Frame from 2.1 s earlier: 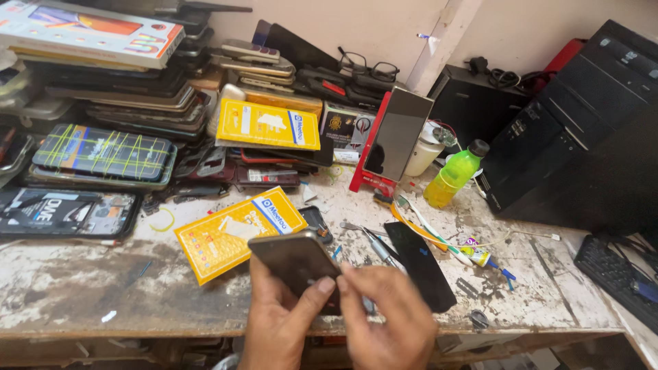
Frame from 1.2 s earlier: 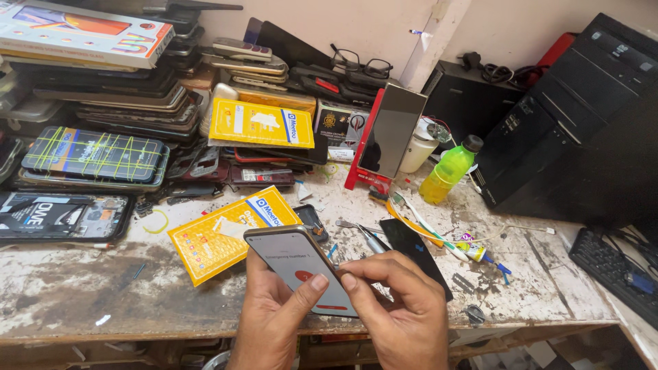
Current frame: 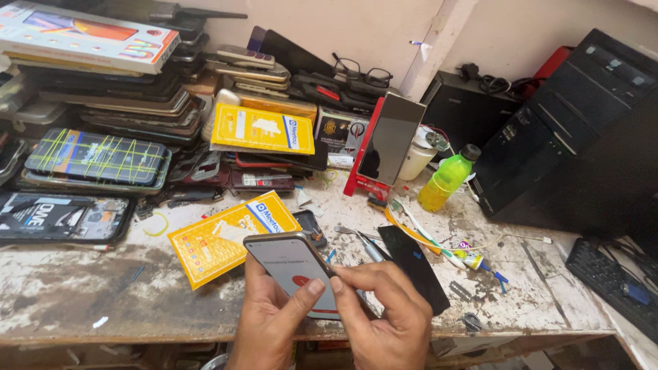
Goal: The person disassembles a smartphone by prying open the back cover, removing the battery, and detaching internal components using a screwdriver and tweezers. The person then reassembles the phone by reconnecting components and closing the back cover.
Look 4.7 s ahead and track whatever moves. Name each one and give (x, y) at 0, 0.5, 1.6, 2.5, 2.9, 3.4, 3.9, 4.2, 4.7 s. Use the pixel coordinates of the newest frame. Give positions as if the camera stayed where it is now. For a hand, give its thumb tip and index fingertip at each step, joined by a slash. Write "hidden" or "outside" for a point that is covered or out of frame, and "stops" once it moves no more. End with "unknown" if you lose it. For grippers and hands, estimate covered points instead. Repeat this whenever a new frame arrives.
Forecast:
smartphone with back cover removed: (298, 274) (287, 256) (292, 259) (303, 269) (310, 269) (317, 265) (321, 271) (323, 268) (251, 240)
metal tweezers: (362, 300) (367, 239) hidden hidden (393, 263) stops
left hand: (317, 287)/(285, 240) (302, 264)/(272, 217) (310, 265)/(282, 222) (321, 278)/(295, 226) (329, 280)/(302, 235) (328, 282)/(302, 239) (330, 287)/(305, 239) (328, 283)/(307, 240) (213, 216)/(257, 168)
right hand: (339, 283)/(343, 271) (370, 249)/(374, 243) (327, 258)/(334, 239) (334, 240)/(324, 223) (351, 253)/(366, 240) (369, 267)/(362, 237) (375, 274)/(402, 227) (377, 271)/(389, 259) (330, 276)/(337, 257)

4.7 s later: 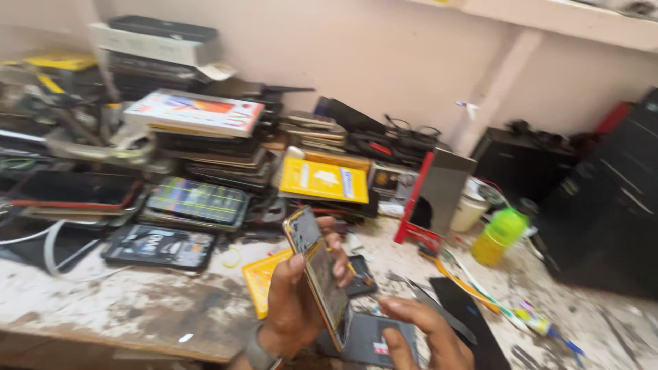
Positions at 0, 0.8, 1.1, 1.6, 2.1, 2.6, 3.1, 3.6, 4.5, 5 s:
smartphone with back cover removed: (321, 277) (315, 286) (315, 288) (381, 313) (397, 309) stops
left hand: (295, 253)/(328, 218) (275, 242)/(351, 224) (276, 244)/(352, 226) (354, 268)/(374, 261) (373, 262)/(376, 264) (372, 259)/(378, 265) (370, 260)/(375, 265) (369, 260)/(375, 261) (372, 258)/(374, 259) (372, 257)/(373, 255)
right hand: (385, 322)/(393, 303) (415, 323)/(420, 314) (413, 325)/(417, 319) (390, 333)/(379, 306) (400, 327)/(395, 303) (398, 329)/(394, 305) stops

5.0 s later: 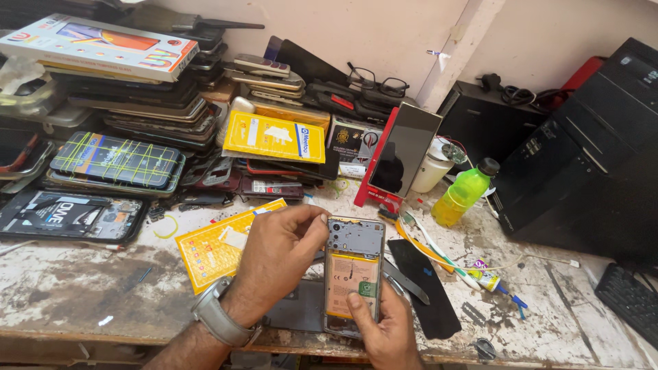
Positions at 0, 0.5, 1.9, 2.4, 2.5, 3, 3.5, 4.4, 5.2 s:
left hand: (325, 221)/(326, 218) (323, 218)/(328, 222) (323, 222)/(331, 226) (326, 222)/(335, 227) (327, 221)/(335, 227) (332, 223)/(328, 218) (335, 225)/(332, 228) (329, 226)/(329, 224) (321, 241)/(322, 232)

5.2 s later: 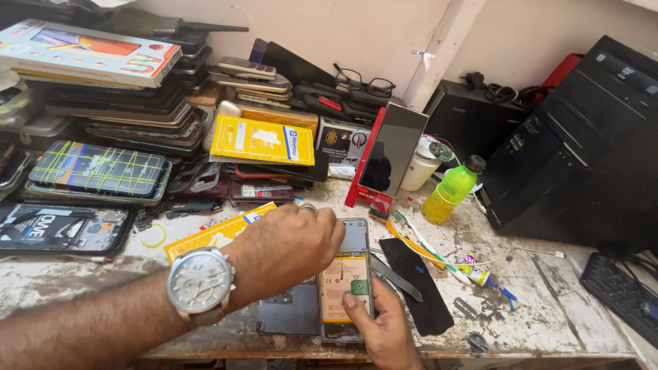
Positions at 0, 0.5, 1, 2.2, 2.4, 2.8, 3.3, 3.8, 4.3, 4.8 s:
smartphone with back cover removed: (344, 281) (348, 276) (355, 275) (314, 278) (293, 276) (284, 273) (281, 276) (288, 269) (294, 271) (280, 269)
left hand: (310, 244)/(312, 235) (320, 236)/(314, 229) (303, 228)/(301, 226) (267, 236)/(336, 233) (240, 234)/(318, 230) (228, 235)/(308, 227) (231, 236)/(304, 233) (276, 246)/(282, 244) (303, 255)/(282, 239) (290, 254)/(267, 226)
right hand: (347, 296)/(339, 276) (351, 291)/(343, 275) (360, 289)/(348, 274) (362, 268)/(326, 253) (368, 280)/(326, 292) (329, 338)/(335, 312) (307, 347)/(319, 319) (337, 324)/(330, 310) (327, 288)/(327, 272) (354, 267)/(353, 258)

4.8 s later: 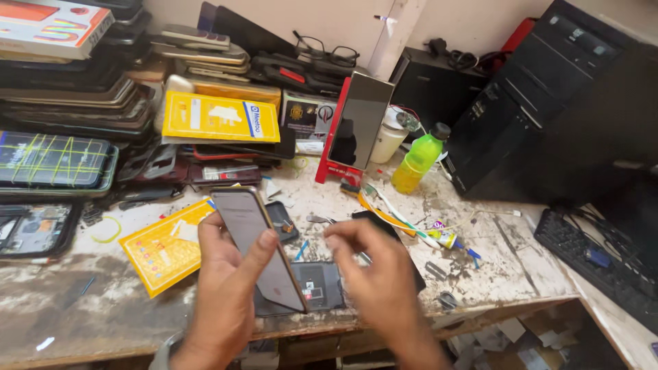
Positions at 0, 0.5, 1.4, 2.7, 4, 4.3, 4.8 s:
smartphone with back cover removed: (259, 250) (275, 260) (282, 253) (286, 253) stops
left hand: (269, 235)/(242, 208) (271, 237)/(271, 213) (283, 242)/(276, 220) (302, 256)/(292, 237) (305, 260)/(294, 249) stops
right hand: (334, 244)/(333, 234) (349, 234)/(354, 231) (315, 244)/(315, 234) (335, 246)/(336, 234) (337, 249)/(333, 234) (340, 246)/(335, 231) (338, 243)/(334, 229)

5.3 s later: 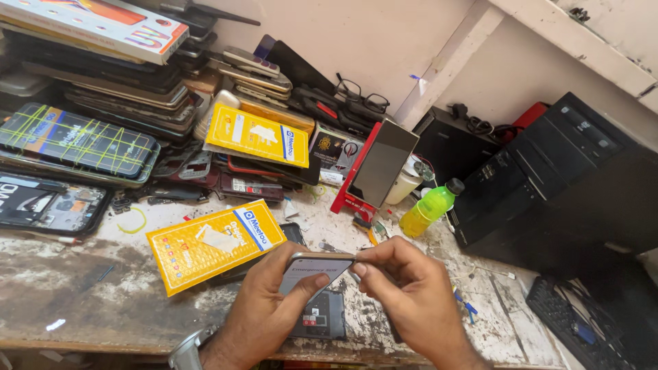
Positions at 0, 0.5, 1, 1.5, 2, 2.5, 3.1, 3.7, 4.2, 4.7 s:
smartphone with back cover removed: (314, 271) (315, 269) (315, 275) (318, 273) (317, 274) (317, 274) (317, 273) (312, 271) (310, 271) (364, 251)
left hand: (323, 280)/(314, 268) (323, 277)/(315, 264) (325, 282)/(317, 269) (323, 282)/(319, 265) (324, 283)/(322, 267) (324, 283)/(320, 266) (325, 285)/(317, 268) (323, 280)/(318, 265) (323, 283)/(319, 263) (356, 265)/(344, 245)
right hand: (358, 268)/(359, 262) (360, 265)/(362, 256) (362, 275)/(358, 257) (370, 264)/(368, 254) (370, 267)/(369, 258) (367, 277)/(361, 263) (362, 275)/(361, 263) (346, 271)/(343, 258) (341, 263)/(341, 256) (378, 281)/(379, 272)

